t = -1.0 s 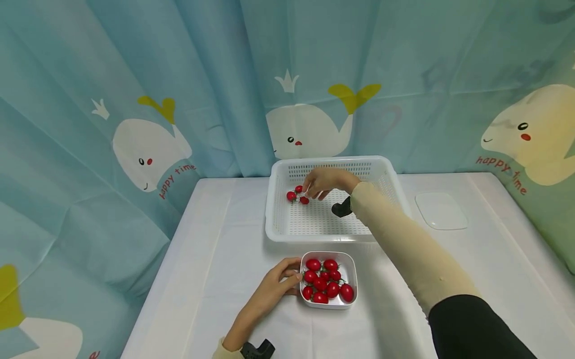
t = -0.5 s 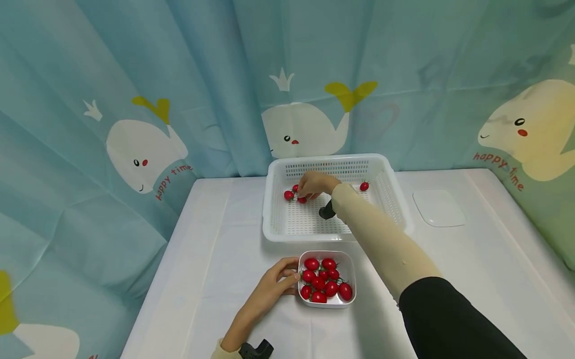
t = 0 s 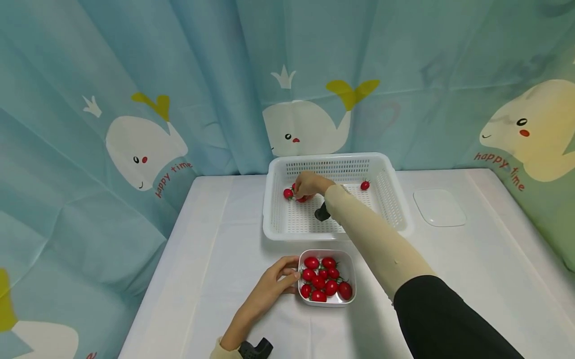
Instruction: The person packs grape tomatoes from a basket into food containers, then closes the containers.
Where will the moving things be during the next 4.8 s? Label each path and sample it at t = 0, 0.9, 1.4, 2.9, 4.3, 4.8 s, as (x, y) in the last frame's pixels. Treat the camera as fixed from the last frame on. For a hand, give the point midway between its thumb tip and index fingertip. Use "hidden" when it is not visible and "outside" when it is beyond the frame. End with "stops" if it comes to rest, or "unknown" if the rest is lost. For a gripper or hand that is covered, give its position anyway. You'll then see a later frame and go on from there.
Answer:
red grape tomato: (303, 198) (309, 194) (313, 206) (316, 256) hidden hidden
right hand: (295, 198) (302, 192) (305, 206) (315, 262) (314, 271) (318, 269)

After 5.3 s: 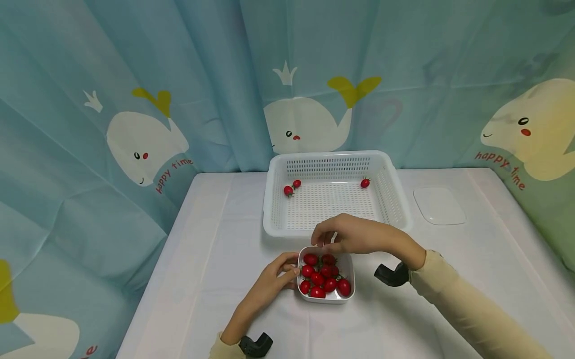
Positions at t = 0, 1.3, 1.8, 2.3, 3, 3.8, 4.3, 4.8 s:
red grape tomato: (365, 183) (365, 183) (365, 183) (362, 187) (359, 191) (355, 196) (353, 204) (350, 214)
right hand: (319, 250) (350, 179) (358, 177) (360, 185) (357, 191) (354, 198) (352, 206) (351, 216)

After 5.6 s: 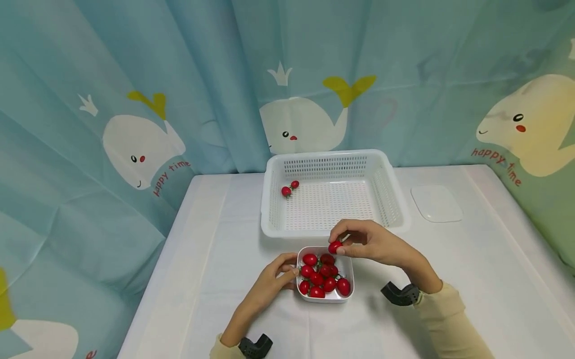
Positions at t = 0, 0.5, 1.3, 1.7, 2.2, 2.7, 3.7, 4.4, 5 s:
red grape tomato: (335, 247) (320, 269) (317, 270) (315, 269) stops
right hand: (335, 249) (317, 272) (315, 275) (315, 273) (318, 269) (316, 261) (305, 211) (289, 193) (287, 193)

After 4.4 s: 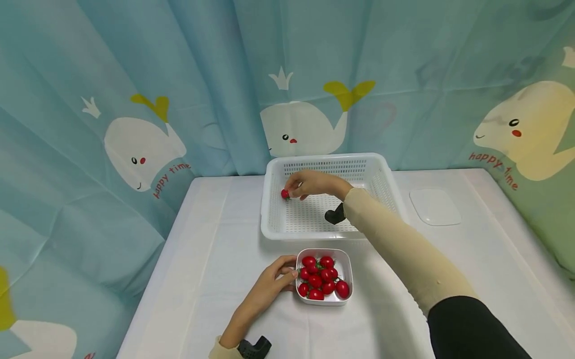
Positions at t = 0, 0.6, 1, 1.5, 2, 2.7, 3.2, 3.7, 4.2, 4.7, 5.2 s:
large red grape tomato: (285, 193) (285, 193) (286, 198) (286, 205) (291, 206) (306, 209) (313, 219) (320, 227) (324, 239) (319, 255) (310, 268)
right hand: (289, 195) (287, 195) (286, 200) (286, 207) (290, 209) (305, 212) (313, 222) (319, 229) (325, 242) (318, 258) (309, 271)

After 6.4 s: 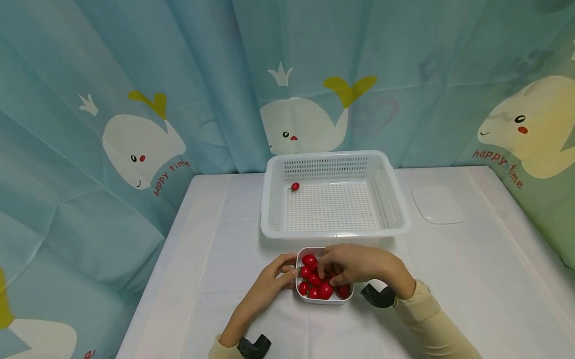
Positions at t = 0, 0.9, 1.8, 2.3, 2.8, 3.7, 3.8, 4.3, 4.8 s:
small red grape tomato: (295, 186) (295, 186) (295, 186) (295, 186) (294, 186) (298, 195) (298, 197) (300, 198) (308, 205)
right hand: (328, 284) (319, 254) (300, 193) (295, 182) (293, 185) (297, 199) (298, 200) (298, 202) (307, 210)

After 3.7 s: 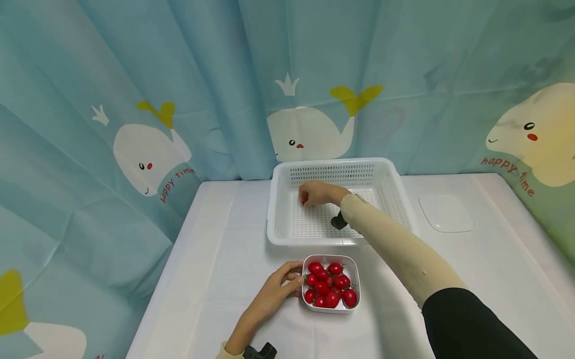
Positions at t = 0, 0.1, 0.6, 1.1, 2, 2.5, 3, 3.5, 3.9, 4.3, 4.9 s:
small red grape tomato: (304, 202) (304, 204) (307, 205) (315, 213) (333, 257) (331, 273) (332, 278) stops
left hand: (305, 272) (305, 272) (306, 273) (306, 273) (306, 272) (306, 273) (306, 273) (305, 273) (286, 273) (277, 274) (279, 278)
right hand: (303, 206) (304, 207) (304, 209) (314, 218) (332, 261) (329, 277) (331, 285) (333, 283) (372, 280) (417, 269) (459, 231)

